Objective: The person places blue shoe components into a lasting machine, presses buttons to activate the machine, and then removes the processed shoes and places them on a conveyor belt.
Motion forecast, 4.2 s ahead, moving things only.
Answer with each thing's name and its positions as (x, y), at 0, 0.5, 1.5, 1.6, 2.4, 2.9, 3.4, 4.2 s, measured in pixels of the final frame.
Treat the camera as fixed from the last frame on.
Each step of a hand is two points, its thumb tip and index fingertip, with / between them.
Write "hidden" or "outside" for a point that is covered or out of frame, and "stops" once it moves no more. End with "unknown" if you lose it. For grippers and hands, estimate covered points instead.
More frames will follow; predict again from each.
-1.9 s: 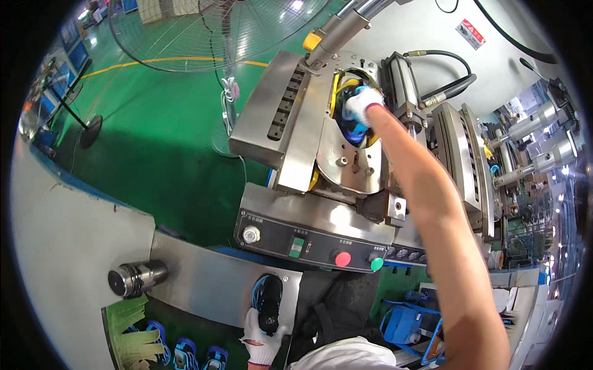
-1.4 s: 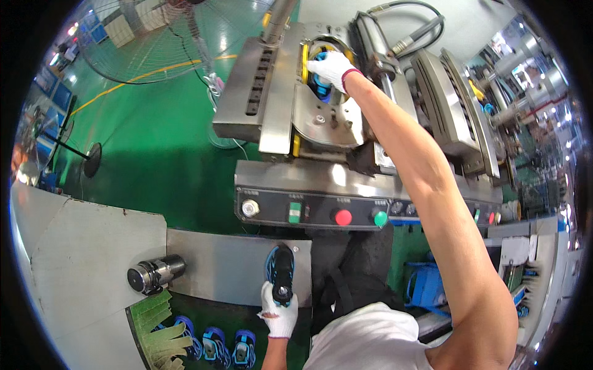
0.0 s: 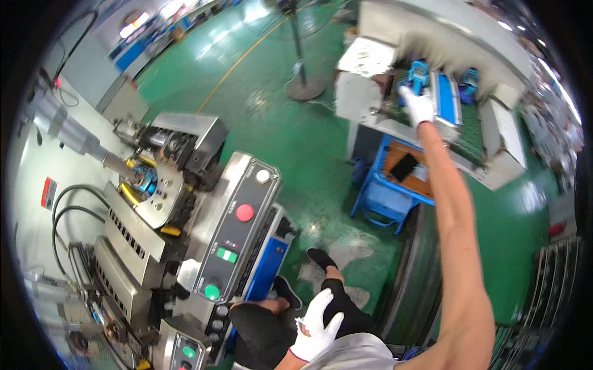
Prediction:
blue and black sneaker: hidden outside outside outside (302, 281) (328, 270) (199, 203) (128, 216)
blue and black sneaker: (144, 179) (144, 179) (144, 179) (144, 179) (144, 179) (157, 187) (209, 315) (245, 346)
left hand: (344, 317)/(333, 297) outside outside outside (163, 236)/(143, 221) (136, 179)/(133, 174) (215, 327)/(210, 316) (257, 362)/(254, 355)

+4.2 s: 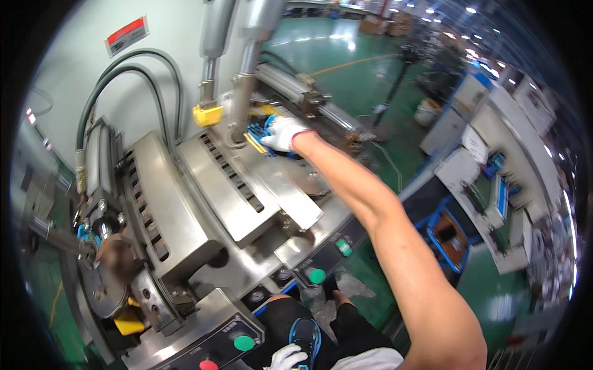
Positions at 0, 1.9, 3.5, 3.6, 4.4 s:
blue and black sneaker: (88, 236) (88, 236) (88, 236) (88, 236) (102, 257)
blue and black sneaker: (267, 135) hidden (275, 99) stops
blue and black sneaker: outside outside (316, 328) (316, 328) (325, 318)
left hand: (300, 364)/(304, 356) outside (137, 323)/(120, 306) (132, 313)/(117, 295) (93, 254)/(66, 241)

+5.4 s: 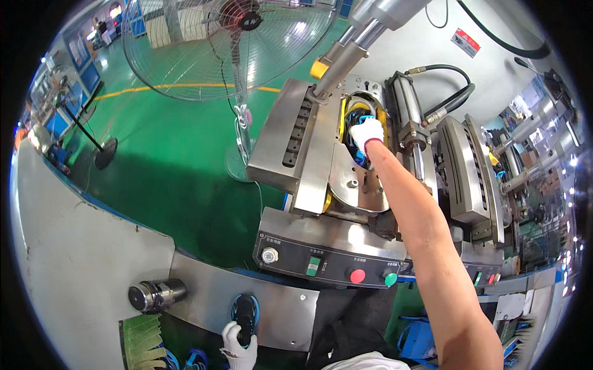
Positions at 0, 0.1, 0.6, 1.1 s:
blue and black sneaker: (245, 319) (245, 317) (257, 329) (426, 338)
left hand: (254, 336)/(239, 327) (253, 333)/(239, 323) (250, 329)/(245, 320) (421, 338)/(429, 332)
right hand: (357, 127)/(361, 125) (353, 128)/(361, 125) (360, 283)/(372, 256) (380, 367)/(410, 331)

